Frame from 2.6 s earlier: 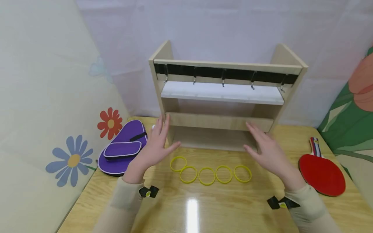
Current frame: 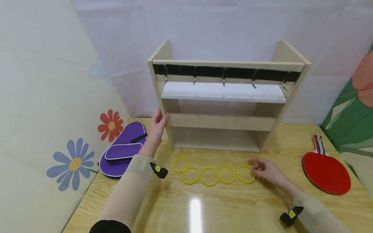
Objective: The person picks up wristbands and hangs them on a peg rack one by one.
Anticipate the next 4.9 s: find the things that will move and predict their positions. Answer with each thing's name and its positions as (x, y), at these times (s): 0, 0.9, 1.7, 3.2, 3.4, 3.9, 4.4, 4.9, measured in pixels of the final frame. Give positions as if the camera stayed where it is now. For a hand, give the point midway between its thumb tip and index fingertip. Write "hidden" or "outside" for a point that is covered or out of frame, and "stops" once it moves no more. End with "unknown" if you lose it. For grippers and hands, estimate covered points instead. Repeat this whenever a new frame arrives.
yellow wristband: (246, 174) (246, 173) (247, 163) (217, 121) (212, 116) (200, 106) (185, 99) (176, 90)
right hand: (237, 165) (238, 164) (241, 156) (214, 123) (209, 117) (197, 109) (182, 103) (173, 97)

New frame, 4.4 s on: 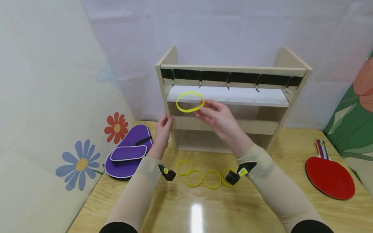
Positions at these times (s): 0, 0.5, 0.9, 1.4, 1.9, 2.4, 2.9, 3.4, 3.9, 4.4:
yellow wristband: (190, 102) (182, 93) (177, 92) (177, 94) stops
right hand: (187, 106) (179, 100) (175, 98) (174, 100) (179, 104) (194, 116) (207, 132) (216, 144) (224, 154) (223, 164)

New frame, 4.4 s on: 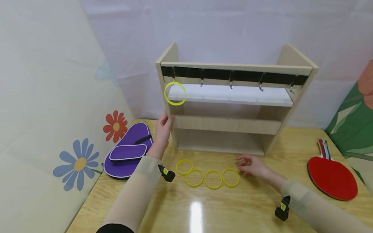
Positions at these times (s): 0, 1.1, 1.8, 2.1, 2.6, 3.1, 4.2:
yellow wristband: (231, 178) (231, 178) (234, 170) (235, 168) (235, 160) (233, 146) (221, 115)
right hand: (224, 163) (222, 169) (226, 166) (228, 162) (228, 156) (229, 145) (217, 116)

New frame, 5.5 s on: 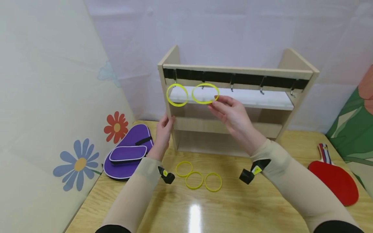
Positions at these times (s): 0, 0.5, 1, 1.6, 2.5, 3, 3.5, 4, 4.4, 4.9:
right hand: (201, 101) (199, 105) (203, 114) (205, 137) (207, 161) (206, 168) (206, 170) stops

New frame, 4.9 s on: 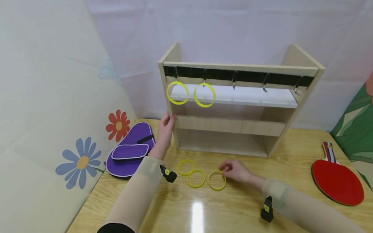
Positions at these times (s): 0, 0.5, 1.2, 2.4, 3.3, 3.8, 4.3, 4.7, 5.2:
yellow wristband: (217, 181) (220, 178) (226, 168) (237, 132) (241, 108) (239, 97) (236, 97) stops
right hand: (209, 171) (213, 170) (220, 162) (232, 131) (236, 108) (234, 99) (230, 102) stops

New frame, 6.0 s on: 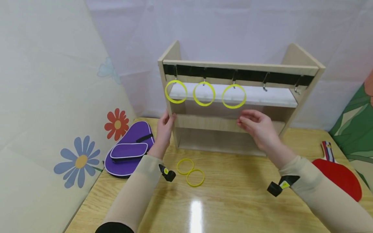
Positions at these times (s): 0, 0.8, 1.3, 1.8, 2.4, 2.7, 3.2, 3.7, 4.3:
yellow wristband: (196, 178) (196, 178) (196, 178) (196, 178) (196, 178) (196, 178) (195, 178) (197, 179) (203, 175)
right hand: (228, 115) (208, 144) (201, 151) (195, 159) (191, 167) (190, 168) (188, 171) (190, 171) (197, 168)

